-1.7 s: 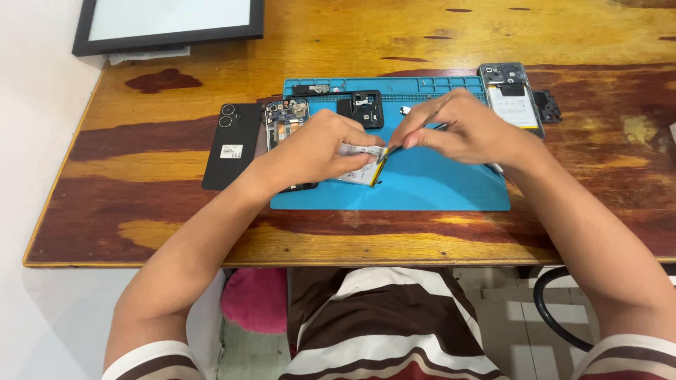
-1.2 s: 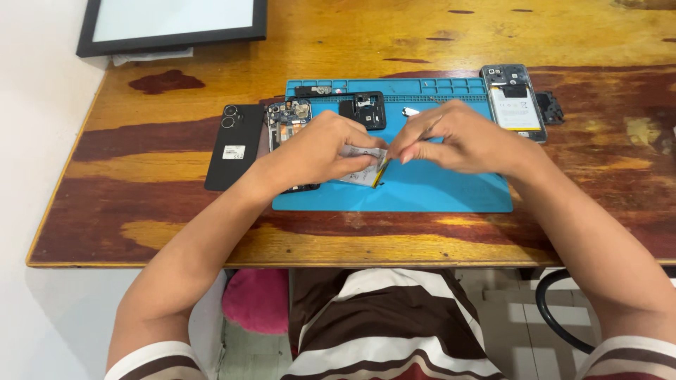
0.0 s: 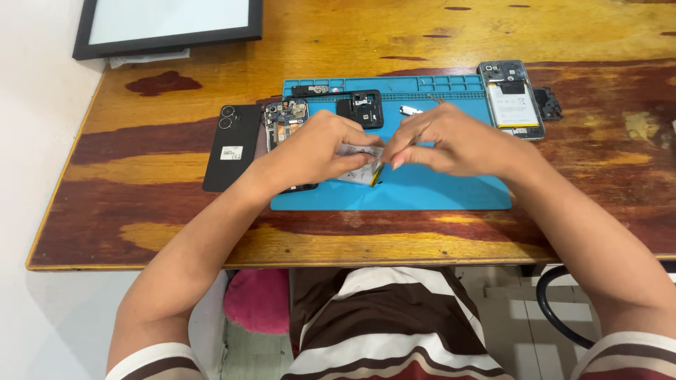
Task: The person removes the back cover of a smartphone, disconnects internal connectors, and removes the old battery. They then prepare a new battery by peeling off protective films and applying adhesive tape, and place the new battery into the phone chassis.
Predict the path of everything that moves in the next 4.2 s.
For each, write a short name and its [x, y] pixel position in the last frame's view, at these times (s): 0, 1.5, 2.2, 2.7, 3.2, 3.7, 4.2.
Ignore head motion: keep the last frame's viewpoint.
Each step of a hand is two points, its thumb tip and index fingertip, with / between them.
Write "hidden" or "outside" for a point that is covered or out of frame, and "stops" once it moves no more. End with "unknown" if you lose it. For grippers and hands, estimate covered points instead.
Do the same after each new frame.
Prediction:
white phone battery with yellow edges: [356, 165] [356, 164] [358, 123] [360, 128] [355, 124] [353, 127] [360, 132]
slim metal pry tool: [414, 136] [423, 118] [410, 99] hidden hidden hidden hidden
left hand: [368, 161]/[383, 142] [368, 160]/[380, 142] [366, 109]/[361, 101] [370, 115]/[375, 104] [370, 111]/[369, 100] [371, 116]/[365, 107] [376, 123]/[375, 109]
right hand: [394, 167]/[390, 161] [410, 130]/[411, 129] [403, 101]/[401, 96] [396, 121]/[379, 103] [405, 116]/[382, 98] [402, 120]/[378, 103] [401, 127]/[373, 108]

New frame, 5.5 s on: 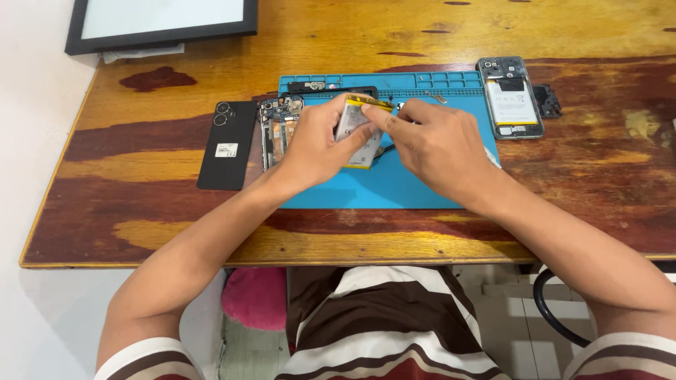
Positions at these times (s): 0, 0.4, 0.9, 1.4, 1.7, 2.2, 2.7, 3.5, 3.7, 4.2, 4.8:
white phone battery with yellow edges: [360, 132] [358, 130] [354, 125] [361, 134] [358, 131] [362, 134] [352, 124] [331, 110] [329, 108] [326, 107] [330, 110]
slim metal pry tool: hidden hidden hidden hidden hidden hidden hidden [419, 92] [417, 91] [410, 126] [417, 111]
left hand: [375, 127]/[373, 113] [373, 125]/[370, 112] [370, 117]/[367, 108] [377, 129]/[374, 118] [373, 125]/[371, 111] [375, 128]/[375, 115] [368, 117]/[367, 104] [328, 69]/[343, 80] [316, 60]/[336, 88] [294, 56]/[322, 86] [317, 58]/[334, 83]
right hand: [395, 128]/[366, 109] [392, 128]/[366, 108] [393, 127]/[368, 105] [394, 133]/[364, 109] [394, 131]/[365, 107] [391, 133]/[363, 110] [394, 124]/[372, 102] [403, 89]/[403, 77] [402, 91]/[402, 80] [396, 134]/[398, 125] [417, 115]/[412, 110]

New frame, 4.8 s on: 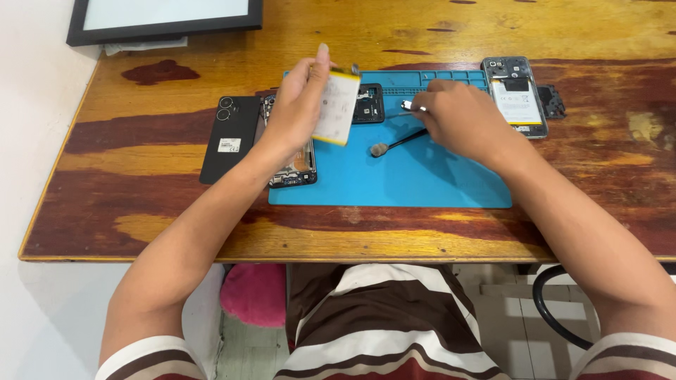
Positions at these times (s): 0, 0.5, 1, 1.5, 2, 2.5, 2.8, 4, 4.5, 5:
white phone battery with yellow edges: [334, 107] [340, 114] [348, 123] [353, 127] [365, 135] stops
slim metal pry tool: [420, 110] [442, 98] [447, 101] [447, 101] [449, 102] [449, 89] [444, 92] [413, 153] stops
black cleaning brush: [411, 137] [411, 137] [409, 120] [387, 149] [454, 82] [445, 91] [486, 75] [411, 152] [416, 150] [416, 152]
left hand: [323, 54]/[338, 79] [346, 77]/[356, 94] [352, 86]/[363, 108] [350, 87]/[375, 106] [366, 94]/[387, 111] [363, 91]/[392, 114] [351, 83]/[393, 110] [366, 94]/[390, 117] [364, 93]/[390, 119] [361, 91]/[386, 117]
right hand: [421, 114]/[415, 108] [425, 112]/[428, 96] [414, 124]/[410, 120] [393, 149]/[391, 145] [447, 98]/[459, 82] [448, 104]/[447, 82] [451, 108]/[442, 99] [423, 162]/[423, 155] stops

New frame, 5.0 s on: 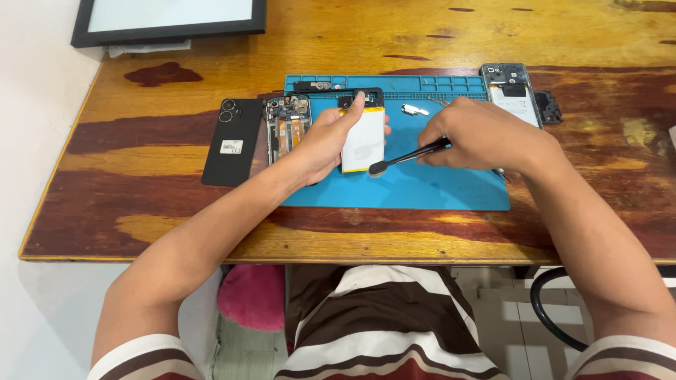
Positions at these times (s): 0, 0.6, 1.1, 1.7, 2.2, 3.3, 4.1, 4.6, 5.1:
white phone battery with yellow edges: [363, 140] [364, 139] [366, 139] [374, 140] [375, 133] [422, 142] [418, 139] [424, 117] [422, 116]
slim metal pry tool: [416, 155] hidden hidden [373, 197] [377, 198] [432, 112] [432, 118] [436, 107] [435, 108]
black cleaning brush: [416, 154] [397, 161] [388, 168] [381, 193] [388, 192] [434, 109] [432, 115] [436, 101] [432, 102]
open phone chassis with empty battery bay: [289, 140] [289, 140] [289, 140] [289, 140] [289, 140] [295, 147] [328, 147] [352, 171] [361, 172]
left hand: [361, 95]/[386, 121] [361, 95]/[387, 121] [364, 94]/[390, 116] [366, 97]/[393, 102] [365, 96]/[382, 112] [313, 111]/[292, 94] [309, 120]/[318, 74] [306, 184]/[326, 127] [320, 208]/[321, 143]
right hand: [423, 165]/[424, 156] [404, 170]/[395, 160] [403, 175]/[387, 165] [398, 190]/[380, 182] [399, 181]/[375, 169] [428, 124]/[422, 117] [428, 161]/[420, 111] [417, 144]/[429, 97] [408, 143]/[424, 94]

